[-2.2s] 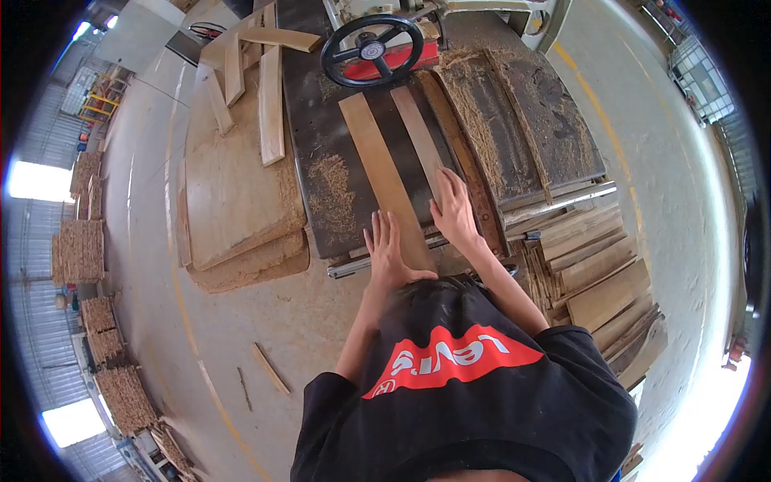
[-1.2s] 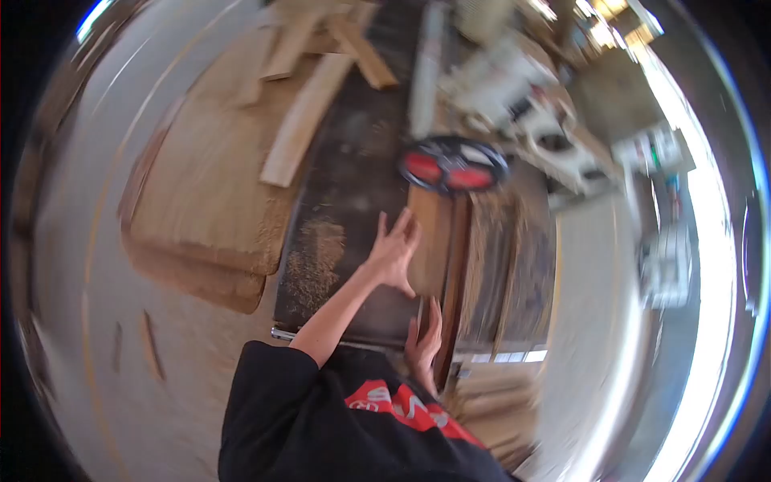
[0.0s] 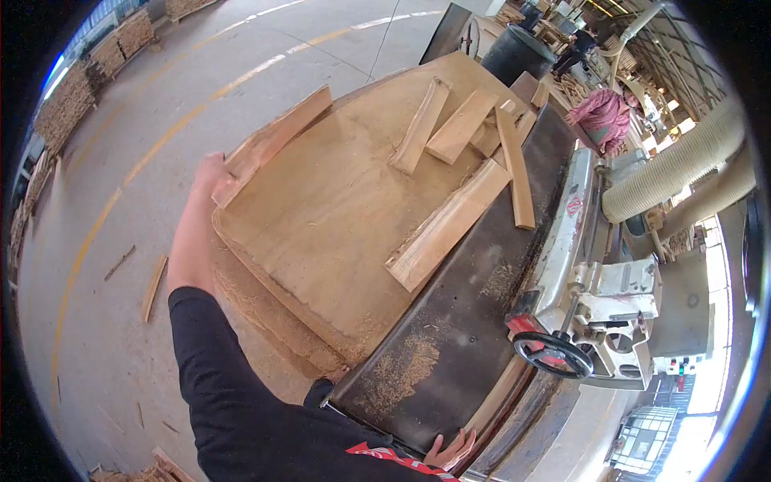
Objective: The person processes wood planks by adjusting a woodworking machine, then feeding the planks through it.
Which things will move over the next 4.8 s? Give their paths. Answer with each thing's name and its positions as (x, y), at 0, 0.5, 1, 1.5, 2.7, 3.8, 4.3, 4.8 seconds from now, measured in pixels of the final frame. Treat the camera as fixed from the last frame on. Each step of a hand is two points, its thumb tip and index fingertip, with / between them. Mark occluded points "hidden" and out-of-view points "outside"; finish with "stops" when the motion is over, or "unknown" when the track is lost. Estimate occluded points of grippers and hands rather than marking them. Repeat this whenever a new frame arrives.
narrow wood strip: (494, 404) (495, 392) (493, 413) (501, 429) (508, 435) stops
reddish-brown plank: (275, 142) (290, 282) (428, 448) (470, 460) (498, 423) (525, 364) stops
long pale bevelled plank: (448, 223) (448, 223) (448, 223) (448, 223) (448, 223) (454, 212) (363, 232) (335, 223)
flat tan plank: (516, 166) (516, 166) (516, 166) (516, 166) (516, 166) (516, 166) (511, 164) (474, 202)
flat light plank: hidden hidden hidden hidden (536, 184) (536, 184) (531, 171) (497, 227)
left hand: (237, 183)/(224, 165) (284, 310)/(283, 303) (381, 457)/(390, 445) (417, 470)/(431, 456) (433, 449)/(461, 411) (466, 254)/(462, 213) (353, 270)/(344, 230) (429, 162)/(419, 136)
right hand: (441, 438)/(464, 431) (438, 457)/(467, 435) (455, 474)/(475, 458) (465, 478)/(484, 472) (462, 425)/(483, 416) (463, 351)/(469, 342) (506, 196)/(536, 189) (454, 244)/(495, 243)

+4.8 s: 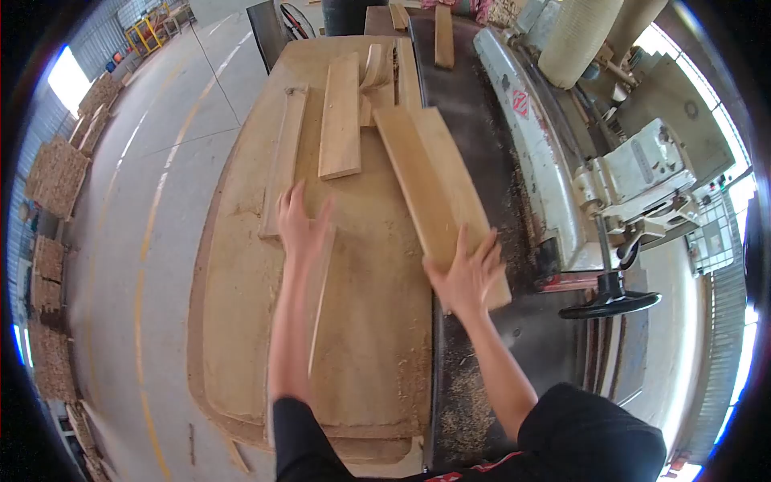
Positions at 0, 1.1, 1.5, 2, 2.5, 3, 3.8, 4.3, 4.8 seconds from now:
long pale bevelled plank: (316, 301) (316, 301) (296, 326) (296, 316) stops
thick light plank: (341, 114) (255, 337) (261, 352) (242, 310) stops
pale knotted plank: (284, 157) (284, 157) (284, 157) (284, 157) (273, 113) (262, 285) (249, 290) stops
flat tan plank: (416, 193) (391, 380) (340, 364) (337, 449) stops
flat light plank: (460, 199) (417, 336) (371, 322) stops
slim tan plank: (408, 75) (408, 75) (408, 75) (408, 75) (404, 148) (341, 305) stops
rough-edged pale plank: (376, 82) (376, 82) (376, 82) (376, 82) (376, 82) (376, 82) (376, 81) (361, 88) (329, 178)
bark-edged light plank: hidden (404, 64) (404, 64) (404, 64) (404, 64) (404, 64) (412, 75) (417, 94) (409, 136)
left hand: (332, 201)/(300, 181) (261, 411)/(220, 388) (283, 400)/(234, 392) (259, 204)/(235, 200) (273, 132)/(261, 151) (278, 370)/(244, 358) (391, 125)/(382, 104) (360, 137)/(330, 114) (304, 200)/(328, 216)
right hand: (429, 261)/(471, 223) (443, 455)/(451, 407) (337, 439)/(359, 396) (401, 207)/(425, 180) (406, 204)/(416, 180) (368, 381)/(360, 353) (398, 137)/(409, 116) (394, 163)/(406, 135) (388, 203)/(412, 172)

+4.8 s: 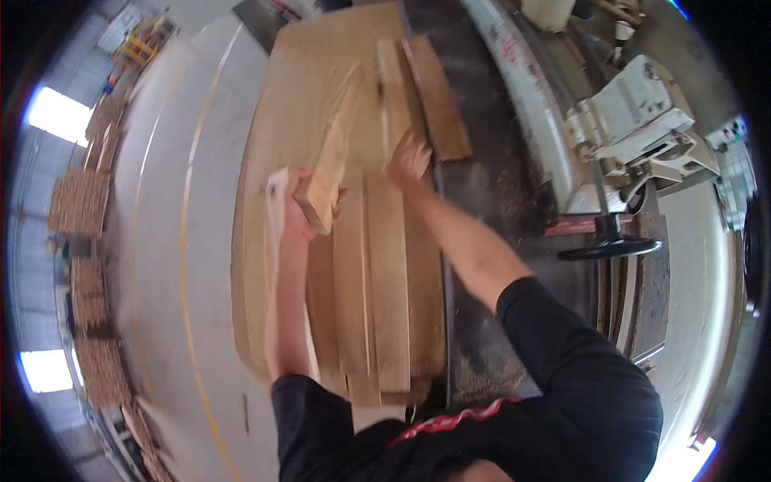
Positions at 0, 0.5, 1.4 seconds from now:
rough-edged pale plank: (331, 151) (329, 267) (325, 254)
bark-edged light plank: (394, 102) (377, 108) (378, 276)
left hand: (308, 175)/(333, 184) (368, 328)/(318, 303) (343, 324)/(306, 308)
right hand: (393, 162)/(410, 132) (362, 159)/(394, 130) (402, 345)/(417, 306)

